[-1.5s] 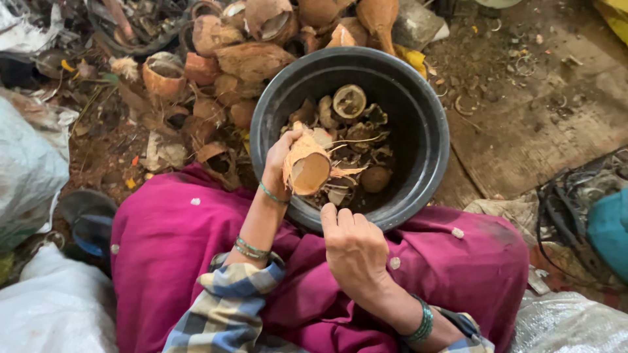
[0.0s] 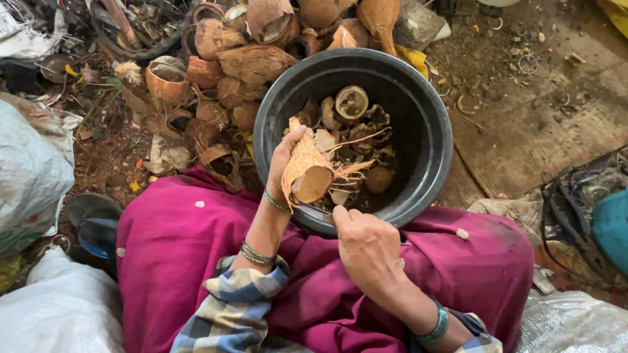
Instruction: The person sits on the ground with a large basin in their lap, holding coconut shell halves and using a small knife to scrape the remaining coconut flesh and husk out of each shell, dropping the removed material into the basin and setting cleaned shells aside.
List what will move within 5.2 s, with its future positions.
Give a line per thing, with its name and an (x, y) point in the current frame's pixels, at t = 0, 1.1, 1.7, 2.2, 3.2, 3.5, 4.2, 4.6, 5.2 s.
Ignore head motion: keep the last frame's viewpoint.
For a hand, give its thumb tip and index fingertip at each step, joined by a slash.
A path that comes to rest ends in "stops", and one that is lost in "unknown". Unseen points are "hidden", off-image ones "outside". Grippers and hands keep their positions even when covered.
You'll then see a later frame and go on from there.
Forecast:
cone-shaped coconut shell with pale orange husk: (307, 168) (307, 167) (304, 160) (300, 168) (303, 168) (301, 159) (295, 157) (295, 169) (305, 177)
small metal knife: (325, 213) (325, 211) (339, 197) (340, 201) (325, 204) (321, 205) (352, 182) (367, 189) (331, 193)
left hand: (301, 130)/(309, 137) (297, 127)/(310, 137) (277, 129)/(285, 128) (276, 124)/(301, 122) (273, 123)/(297, 131) (261, 120)/(286, 126) (252, 127)/(280, 127) (263, 130)/(287, 132) (271, 138)/(296, 142)
right hand: (339, 222)/(342, 225) (332, 217)/(341, 221) (344, 203)/(351, 206) (351, 209)/(357, 209) (338, 237)/(337, 235) (339, 220)/(337, 219) (367, 190)/(370, 188) (386, 195)/(389, 189) (350, 213)/(341, 189)

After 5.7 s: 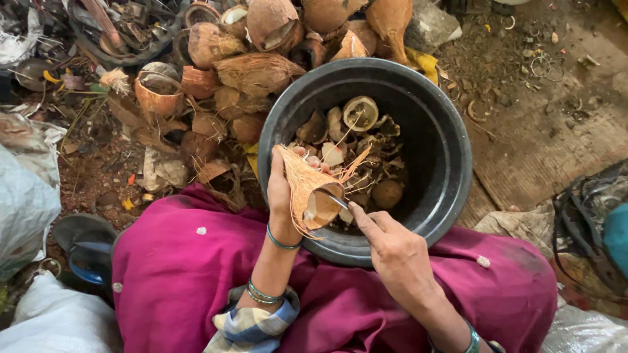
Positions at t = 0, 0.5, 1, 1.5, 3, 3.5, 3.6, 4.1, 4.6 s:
cone-shaped coconut shell with pale orange husk: (311, 189) (306, 188) (310, 193) (313, 188) (315, 190) (307, 173) (309, 172) (326, 166) (316, 172)
small metal knife: (341, 203) (340, 214) (340, 232) (335, 231) (342, 235) (337, 220) (343, 220) (355, 206) (341, 215)
left hand: (275, 149)/(301, 153) (270, 146)/(295, 149) (280, 143)/(308, 151) (284, 140)/(306, 152) (300, 137)/(319, 155) (276, 134)/(297, 140) (280, 139)/(304, 144) (313, 144)/(319, 133) (303, 145)/(328, 147)
right hand: (372, 234)/(353, 202) (362, 236)/(354, 212) (366, 257)/(351, 240) (358, 244)/(348, 235) (369, 250)/(358, 233) (356, 233)/(350, 225) (355, 226)/(355, 222) (367, 214)/(371, 208) (369, 231)/(353, 215)

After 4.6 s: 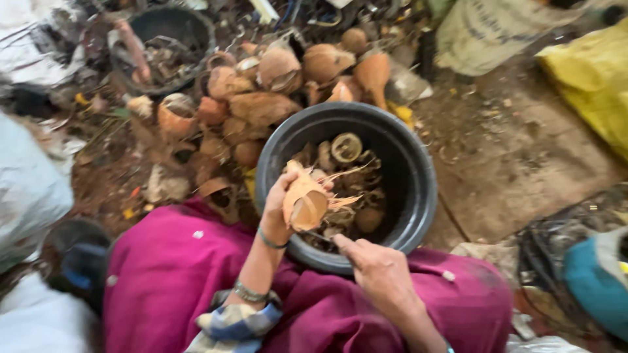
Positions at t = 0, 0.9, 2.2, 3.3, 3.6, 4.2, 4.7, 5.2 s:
small metal knife: (325, 238) (313, 249) (320, 246) (321, 230) (323, 228) (336, 215) (312, 240) (317, 251)
left hand: (295, 175)/(318, 179) (290, 179)/(304, 184) (293, 176)/(305, 184) (282, 168)/(293, 173) (281, 164)/(290, 169) (290, 166)/(308, 167) (283, 163)/(304, 173) (293, 168)/(316, 183)
right hand: (350, 255)/(336, 239) (329, 265)/(329, 265) (335, 259)/(331, 247) (338, 240)/(332, 237) (335, 236)/(334, 236) (347, 222)/(353, 230) (321, 246)/(336, 251) (332, 261)/(338, 263)

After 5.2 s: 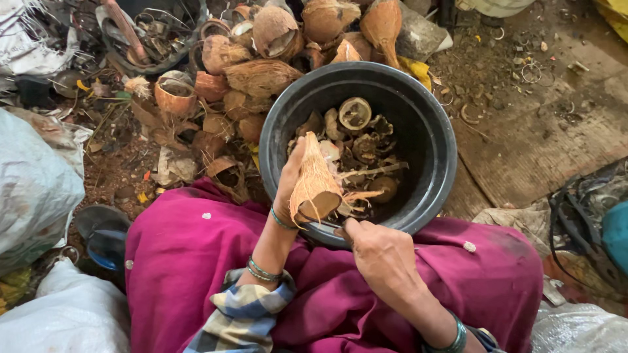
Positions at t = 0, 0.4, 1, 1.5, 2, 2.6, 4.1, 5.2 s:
cone-shaped coconut shell with pale orange husk: (315, 183) (313, 175) (319, 170) (304, 175) stops
small metal knife: (331, 225) (328, 216) (341, 207) (340, 206) (327, 217) (325, 213) (325, 218) (342, 196)
left hand: (300, 139)/(326, 153) (297, 143)/(312, 148) (292, 142)/(287, 131) (283, 135)/(308, 136) (275, 138)/(300, 144) (261, 138)/(289, 145) (261, 142)/(289, 150) (268, 140)/(294, 142)
right hand: (347, 234)/(352, 236) (340, 225)/(349, 230) (346, 209)/(351, 215) (353, 213)/(366, 221) (337, 225)/(356, 234) (333, 220)/(342, 220) (335, 225)/(341, 214) (352, 202)/(365, 213)

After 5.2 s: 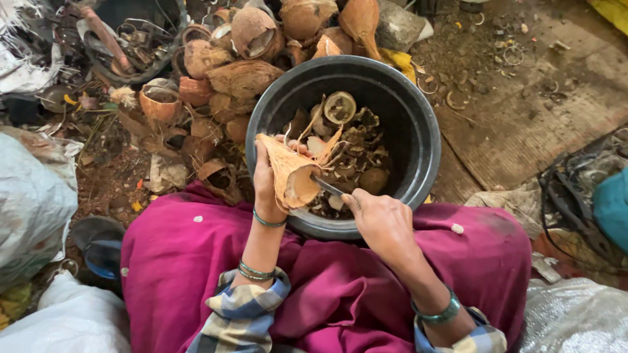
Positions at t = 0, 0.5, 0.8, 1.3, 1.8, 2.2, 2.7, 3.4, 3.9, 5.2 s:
cone-shaped coconut shell with pale orange husk: (291, 174) (291, 179) (294, 182) (302, 180) (296, 167) (293, 165) (301, 182) (303, 177) stops
small metal knife: (334, 190) (318, 218) (318, 226) (321, 220) (316, 208) (331, 197) (324, 227) (318, 216) (327, 215) (329, 204)
left hand: (257, 141)/(283, 140) (255, 143)/(282, 147) (252, 144)/(283, 150) (270, 141)/(299, 153) (255, 135)/(284, 141) (251, 141)/(279, 143) (272, 138)/(297, 149) (276, 138)/(300, 148) (276, 138)/(299, 146) (271, 140)/(293, 147)
right hand: (344, 196)/(358, 206) (329, 224)/(346, 229) (342, 233)/(344, 234) (344, 236)/(342, 237) (328, 218)/(334, 223) (346, 205)/(347, 207) (344, 233)/(347, 236) (328, 230)/(333, 234) (336, 221)/(350, 225) (340, 211)/(351, 217)

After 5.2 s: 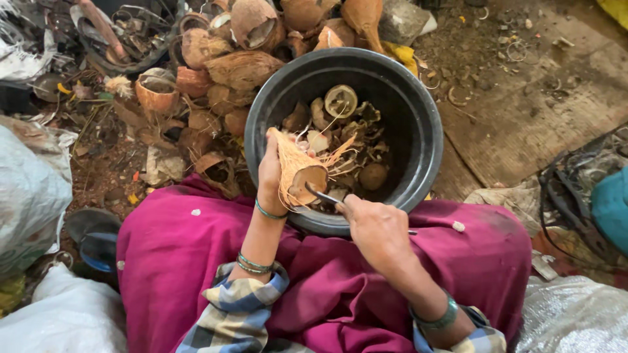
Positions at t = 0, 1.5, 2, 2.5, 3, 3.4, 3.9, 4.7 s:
cone-shaped coconut shell with pale orange husk: (299, 171) (296, 167) (294, 176) (288, 170) (286, 162) (295, 163) (284, 172) (291, 171)
small metal knife: (329, 199) (330, 190) (315, 218) (312, 211) (317, 200) (319, 195) (318, 206) (312, 211)
left hand: (270, 133)/(293, 141) (266, 131)/(288, 139) (257, 135)/(283, 145) (237, 138)/(271, 143) (233, 137)/(267, 138) (246, 137)/(274, 138) (240, 138)/(268, 143) (245, 136)/(277, 143)
right hand: (339, 207)/(350, 212) (347, 197)/(349, 202) (336, 229)/(337, 229) (327, 222)/(328, 216) (328, 208)/(333, 210) (330, 203)/(330, 205) (337, 215)/(338, 212) (329, 224)/(327, 217)

